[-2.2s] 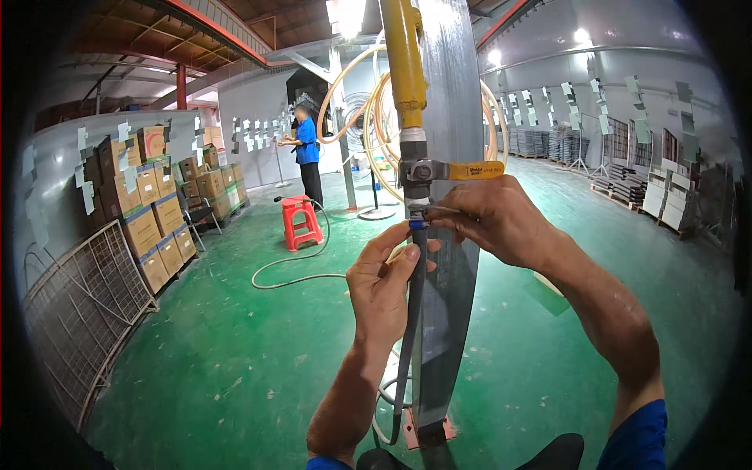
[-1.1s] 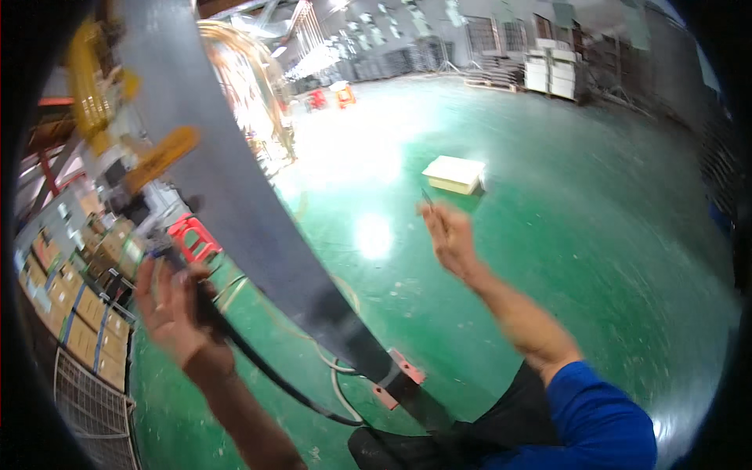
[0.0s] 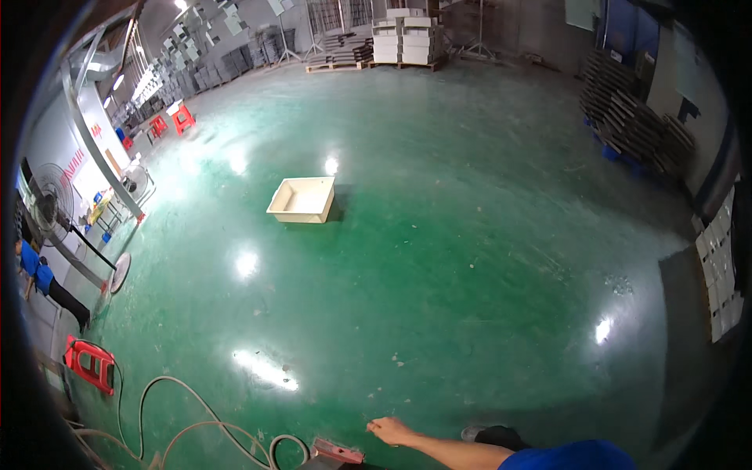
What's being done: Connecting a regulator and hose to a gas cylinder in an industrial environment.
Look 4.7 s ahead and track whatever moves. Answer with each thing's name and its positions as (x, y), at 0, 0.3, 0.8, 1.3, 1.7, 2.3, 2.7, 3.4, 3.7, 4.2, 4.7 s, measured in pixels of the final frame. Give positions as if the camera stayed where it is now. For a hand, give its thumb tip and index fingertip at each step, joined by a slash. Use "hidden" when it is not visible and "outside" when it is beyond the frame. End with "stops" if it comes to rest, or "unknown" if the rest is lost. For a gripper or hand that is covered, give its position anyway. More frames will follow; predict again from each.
small screwdriver: (370, 428) (430, 416) (459, 309) (413, 296) (392, 322) (379, 308) (350, 359) (401, 447) outside outside outside
left hand: outside outside (390, 419)/(377, 430) (428, 313)/(399, 317) (434, 316)/(410, 327) (440, 307)/(425, 316) (473, 324)/(469, 334) (536, 322)/(536, 319) (558, 339)/(553, 338) (592, 410)/(586, 402) (665, 443)/(666, 435)
right hand: (370, 425)/(373, 429) (428, 413)/(428, 419) (457, 311)/(458, 324) (408, 295)/(414, 300) (389, 323)/(397, 326) (378, 309)/(389, 313) (352, 358)/(365, 360) (401, 455)/(409, 448) outside outside outside

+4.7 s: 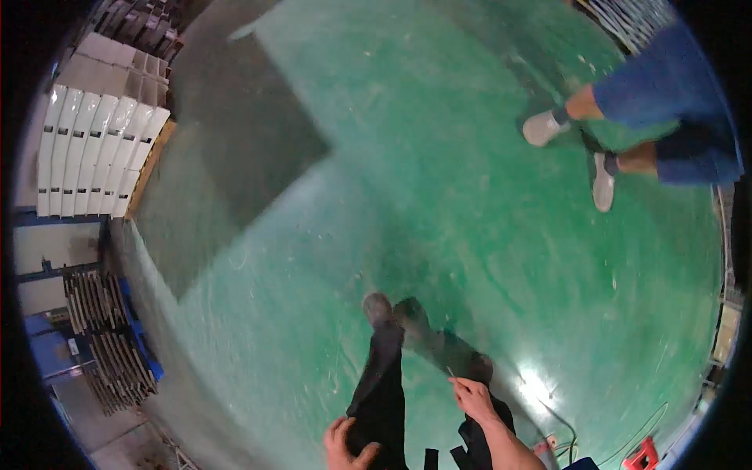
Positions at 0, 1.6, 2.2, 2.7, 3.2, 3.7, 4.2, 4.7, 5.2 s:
small screwdriver: (452, 376) hidden hidden outside hidden hidden hidden hidden hidden
left hand: (371, 440)/(351, 419) outside outside outside unknown
right hand: (458, 386)/(453, 381) outside outside outside unknown

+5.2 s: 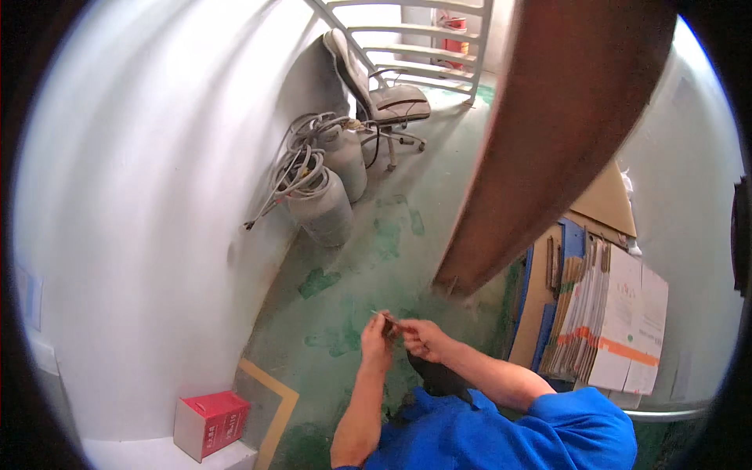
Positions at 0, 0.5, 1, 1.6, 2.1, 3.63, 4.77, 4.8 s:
small screwdriver: (391, 322) (344, 199) (376, 145) (374, 122) (373, 121) (367, 117) stops
left hand: (376, 316)/(384, 315) (333, 204)/(336, 201) (367, 149)/(369, 148) (367, 135)/(370, 136) stops
right hand: (400, 321)/(396, 332) (344, 195)/(345, 204) (379, 137)/(378, 143) (376, 120)/(379, 122) (375, 119)/(378, 121) (370, 116)/(371, 116) stops

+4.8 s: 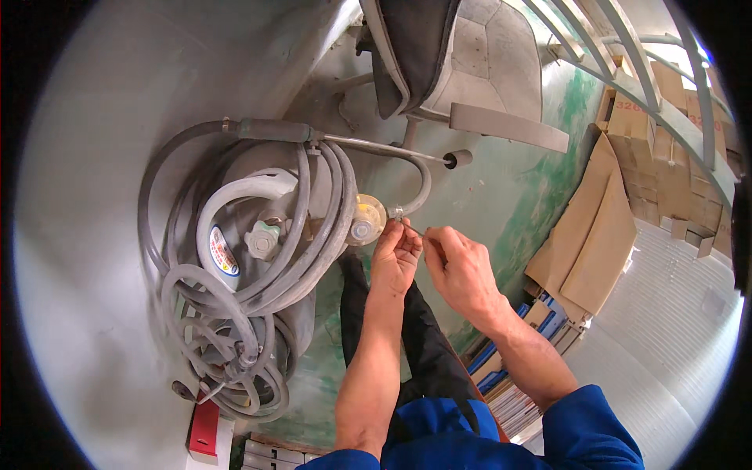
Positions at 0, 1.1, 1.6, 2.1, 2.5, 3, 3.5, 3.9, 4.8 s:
small screwdriver: (421, 234) (418, 246) (401, 267) (391, 250) (389, 239) (380, 237) (382, 234) (380, 216) (404, 246)
left hand: (397, 226)/(396, 221) (395, 233)/(390, 220) (378, 249)/(384, 222) (375, 229)/(384, 207) (378, 232)/(387, 215) (383, 246)/(383, 224) (377, 228)/(377, 221) (390, 219)/(387, 206) (409, 194)/(383, 201)
right hand: (428, 245)/(433, 239) (435, 260)/(418, 251) (413, 279)/(399, 271) (399, 257)/(386, 251) (395, 248)/(382, 244) (389, 248)/(379, 245) (386, 241)/(374, 232) (383, 224)/(365, 226) (398, 248)/(384, 245)

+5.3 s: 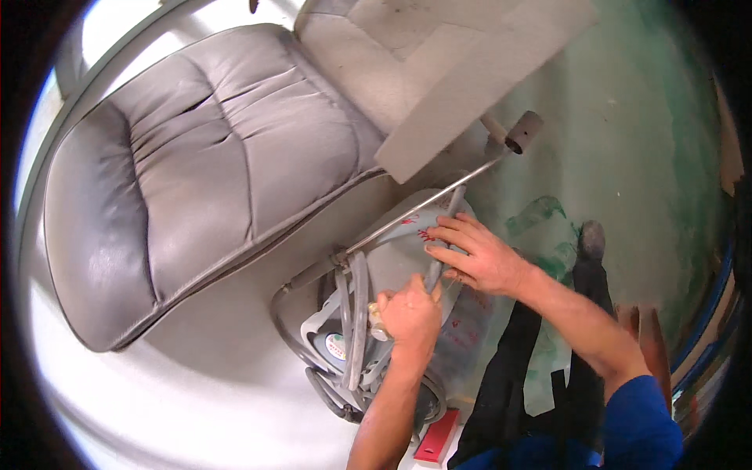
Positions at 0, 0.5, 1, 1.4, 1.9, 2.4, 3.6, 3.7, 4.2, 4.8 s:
small screwdriver: (432, 243) (442, 269) (450, 293) (456, 311) (438, 305) hidden (496, 370) (496, 371) (499, 377) (428, 325)
grey rubber gas hose: (436, 266) (450, 270) (453, 271) (439, 280) (455, 264) (457, 266) (459, 262) (458, 264) (452, 266) (457, 279)
left hand: (438, 283)/(421, 292) (447, 291)/(431, 288) (447, 320)/(448, 297) (432, 318)/(431, 293) (457, 327)/(447, 293) (483, 288)/(480, 274) (495, 371)/(490, 372) (495, 372)/(490, 374) (502, 381)/(496, 382) (412, 328)/(395, 324)
right hand: (451, 276)/(435, 249) (461, 277)/(449, 258) (472, 273)/(455, 251) (459, 294)/(429, 279) (439, 283)/(435, 282) (441, 287)/(437, 278) (441, 284)/(447, 278) (440, 287)/(448, 282) (440, 292)/(451, 282) (441, 288)/(434, 279)

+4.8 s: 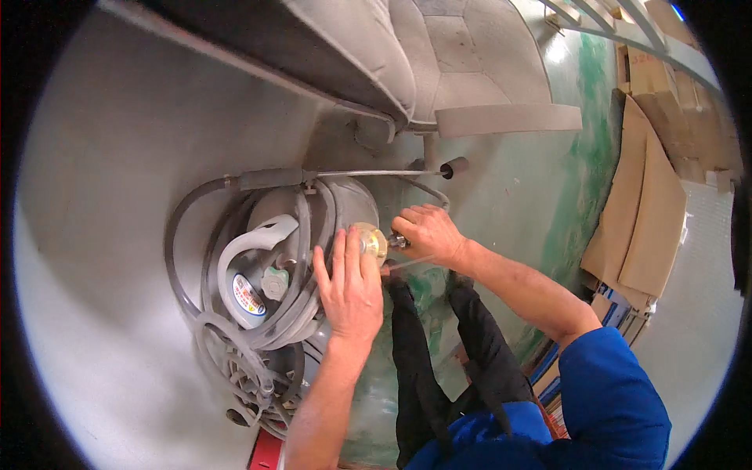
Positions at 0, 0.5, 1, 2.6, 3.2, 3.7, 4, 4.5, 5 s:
small screwdriver: (405, 264) (392, 259) (360, 222) (401, 282) (399, 281) (394, 282) (395, 283) (393, 286) (393, 288)
brass gas regulator: (370, 243) (368, 249) (357, 247) (358, 236) (356, 235) (354, 238) (355, 238) (361, 240) (358, 246)
grey rubber gas hose: (423, 235) (413, 242) (406, 246) (409, 237) stops
left hand: (375, 271)/(369, 259) (360, 267)/(367, 237) (344, 263)/(357, 237) (380, 247)/(375, 233) (382, 246)/(379, 235) (382, 246)/(379, 235) (387, 248)/(380, 236) (386, 257)/(379, 242) (387, 265)/(379, 255)
right hand: (400, 242)/(403, 230) (396, 252)/(402, 241) (400, 260)/(396, 236) (422, 299)/(396, 293) (419, 299)/(392, 293) (418, 301)/(389, 295) (416, 301)/(389, 295) (414, 303)/(387, 296) (409, 305)/(386, 296)

